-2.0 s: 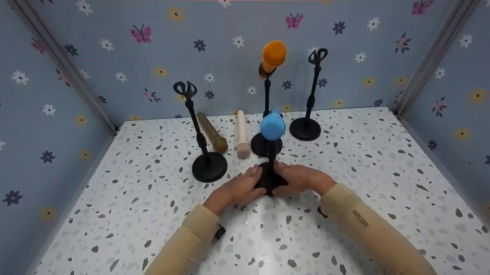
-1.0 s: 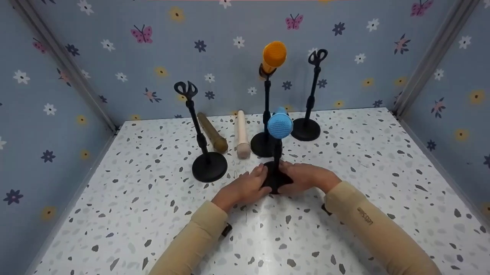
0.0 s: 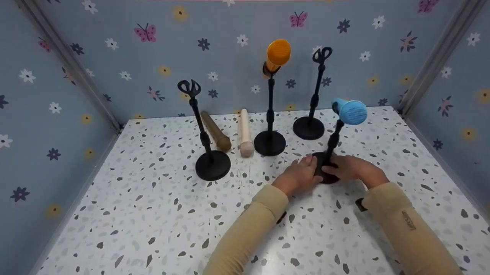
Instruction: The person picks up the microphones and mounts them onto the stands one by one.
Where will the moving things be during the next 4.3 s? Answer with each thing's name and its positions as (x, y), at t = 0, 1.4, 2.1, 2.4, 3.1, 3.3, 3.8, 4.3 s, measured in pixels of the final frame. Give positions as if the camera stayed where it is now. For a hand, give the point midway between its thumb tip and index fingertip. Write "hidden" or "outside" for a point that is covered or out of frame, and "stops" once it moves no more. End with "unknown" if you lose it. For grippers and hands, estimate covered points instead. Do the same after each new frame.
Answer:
blue microphone: (349, 111) (361, 109) stops
pale pink microphone: (245, 134) (245, 134) (245, 134) (245, 134) (245, 134) (245, 134) (244, 136) (248, 152)
left hand: (312, 162) (287, 154) (204, 171) (200, 163) (208, 158) stops
right hand: (319, 158) (311, 169) (274, 159) (259, 150) (251, 134) (244, 130) (241, 137) (238, 154)

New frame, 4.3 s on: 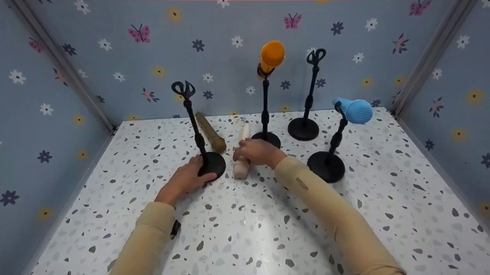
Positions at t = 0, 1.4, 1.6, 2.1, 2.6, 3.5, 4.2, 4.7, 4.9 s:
pale pink microphone: (243, 153) (234, 161) (234, 159) (242, 155) (259, 136) (279, 143) (292, 133) (298, 122) (300, 120)
black microphone stand: (198, 136) (199, 136) (199, 136) (198, 136) (201, 137) (228, 147) (255, 144) (267, 143) (270, 143)
left hand: (204, 159) (203, 159) (204, 160) (203, 159) (206, 161) (228, 173) (252, 169) (262, 168) (264, 169)
right hand: (233, 156) (226, 157) (227, 153) (234, 152) (246, 140) (269, 146) (279, 137) (282, 130) (283, 128)

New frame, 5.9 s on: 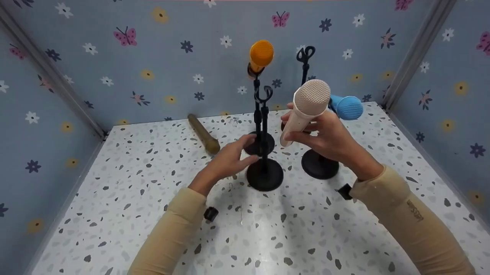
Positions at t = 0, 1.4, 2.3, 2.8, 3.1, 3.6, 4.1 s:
pale pink microphone: (304, 110) (309, 62) (277, 87) (275, 82) (280, 85) (279, 77) (278, 77)
left hand: (252, 142) (262, 99) (262, 97) (263, 98) (262, 98) (266, 108) (267, 113)
right hand: (281, 119) (274, 69) (256, 91) (252, 86) (253, 88) (263, 78) (259, 80)

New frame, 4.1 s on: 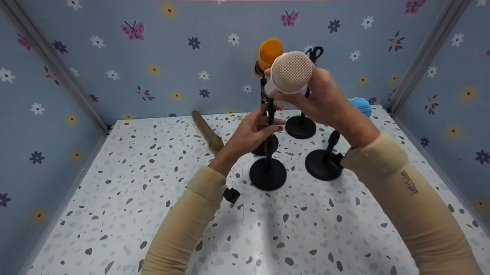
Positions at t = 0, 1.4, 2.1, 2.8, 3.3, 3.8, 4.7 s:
pale pink microphone: (287, 76) (277, 88) stops
left hand: (274, 112) (271, 114) (272, 118) (270, 116) (272, 128) stops
right hand: (268, 78) (264, 88) (269, 84) (268, 85) (286, 130) (268, 170) (263, 168)

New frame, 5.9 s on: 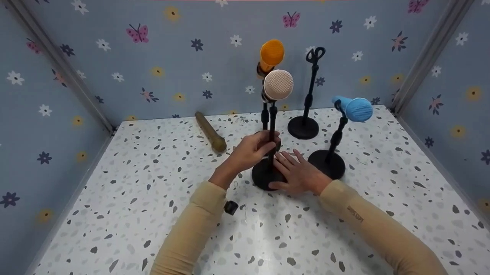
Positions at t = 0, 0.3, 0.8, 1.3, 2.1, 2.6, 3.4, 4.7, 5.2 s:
pale pink microphone: (277, 86) (277, 86) (277, 86) (277, 86) (277, 87) (279, 96) (280, 100) stops

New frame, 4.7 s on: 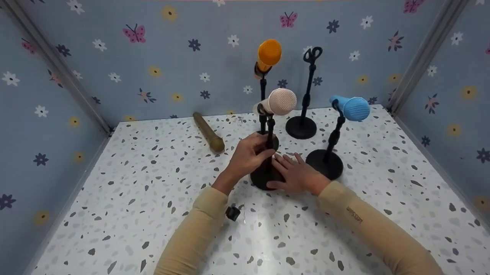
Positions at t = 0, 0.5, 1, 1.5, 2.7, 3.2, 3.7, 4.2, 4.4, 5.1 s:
pale pink microphone: (277, 102) (277, 102) (277, 102) (277, 102) (277, 102) (278, 102) (241, 102) (194, 97) (181, 96) (176, 91)
black microphone stand: (269, 145) (270, 145) (270, 145) (270, 145) (270, 146) (270, 146) (242, 147) (208, 141) (199, 140) (195, 136)
left hand: (270, 141) (270, 143) (272, 144) (271, 145) (261, 169) (260, 169) (238, 168) (207, 163) (199, 161) (195, 153)

